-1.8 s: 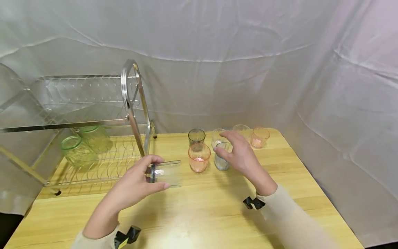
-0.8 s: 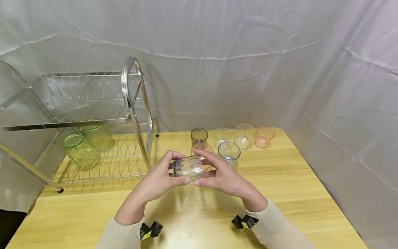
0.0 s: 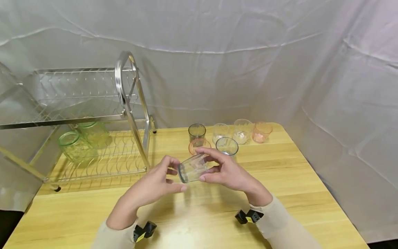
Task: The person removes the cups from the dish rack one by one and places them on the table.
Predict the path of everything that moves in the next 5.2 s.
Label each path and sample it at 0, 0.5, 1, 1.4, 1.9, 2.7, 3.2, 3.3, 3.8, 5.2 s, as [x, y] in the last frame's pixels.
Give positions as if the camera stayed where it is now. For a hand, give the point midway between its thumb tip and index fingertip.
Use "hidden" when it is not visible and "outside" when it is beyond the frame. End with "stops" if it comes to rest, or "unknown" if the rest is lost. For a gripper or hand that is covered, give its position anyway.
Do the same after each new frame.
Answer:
grey transparent cup: [193, 169] [225, 165] [252, 155] [253, 153] [250, 152] stops
left hand: [184, 175] [136, 184] [133, 162] [134, 162] [135, 162] [135, 162] [135, 162] [135, 162] [135, 162] [83, 133]
right hand: [199, 165] [227, 161] [252, 150] [253, 147] [249, 147] stops

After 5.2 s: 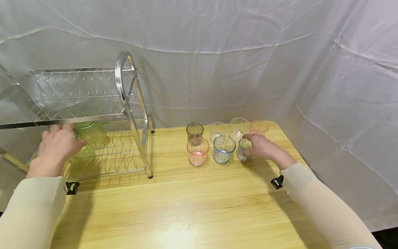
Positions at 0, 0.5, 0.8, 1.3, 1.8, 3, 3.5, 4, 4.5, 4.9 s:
green transparent cup: [77, 150] [78, 149] [77, 148] [74, 147] [81, 149] [151, 183] [180, 174] [189, 175] [191, 174] [201, 172]
left hand: [82, 133] [80, 137] [79, 139] [76, 142] [79, 144] [152, 178] [176, 174] [185, 175] [188, 175] [179, 174]
right hand: [244, 144] [244, 144] [244, 145] [244, 144] [244, 144] [236, 143] [210, 159] [199, 170] [200, 170] [209, 167]

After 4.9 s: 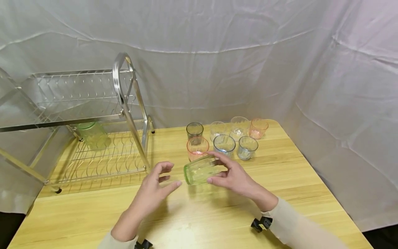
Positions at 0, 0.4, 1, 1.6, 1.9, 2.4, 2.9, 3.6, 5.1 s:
green transparent cup: [201, 171] [221, 167] [259, 166] [273, 147] [271, 146] stops
left hand: [178, 174] [138, 168] [134, 167] [135, 171] [135, 171] [136, 171] [137, 171] [136, 171] [122, 155]
right hand: [208, 166] [225, 162] [256, 160] [271, 140] [268, 139] stops

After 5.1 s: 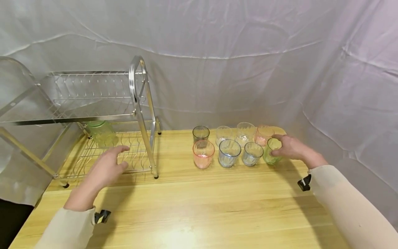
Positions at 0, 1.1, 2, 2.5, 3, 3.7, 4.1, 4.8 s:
green transparent cup: [103, 134] [105, 134] [104, 137] [104, 138] [103, 144] [112, 165] [140, 173] [187, 178]
left hand: [129, 154] [106, 125] unknown
right hand: [272, 144] [272, 144] [272, 144] [272, 144] [273, 142] [266, 139] [242, 152] [205, 172]

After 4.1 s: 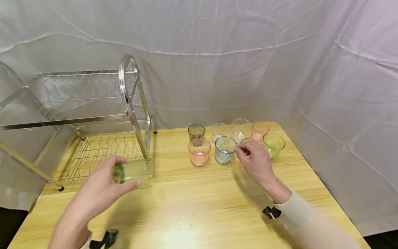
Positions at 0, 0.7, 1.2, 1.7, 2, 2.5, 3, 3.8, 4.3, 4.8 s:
green transparent cup: [134, 174] [183, 177] [188, 178] [189, 178] [190, 178] [194, 176] [206, 171] [205, 179] [203, 178] hidden
left hand: [136, 169] [179, 175] [187, 177] [188, 177] [189, 177] [176, 176] [134, 165] [138, 168] [138, 170] unknown
right hand: [238, 149] [201, 170] [197, 175] [198, 174] [199, 175] [203, 173] [209, 166] [201, 172] [199, 173] unknown

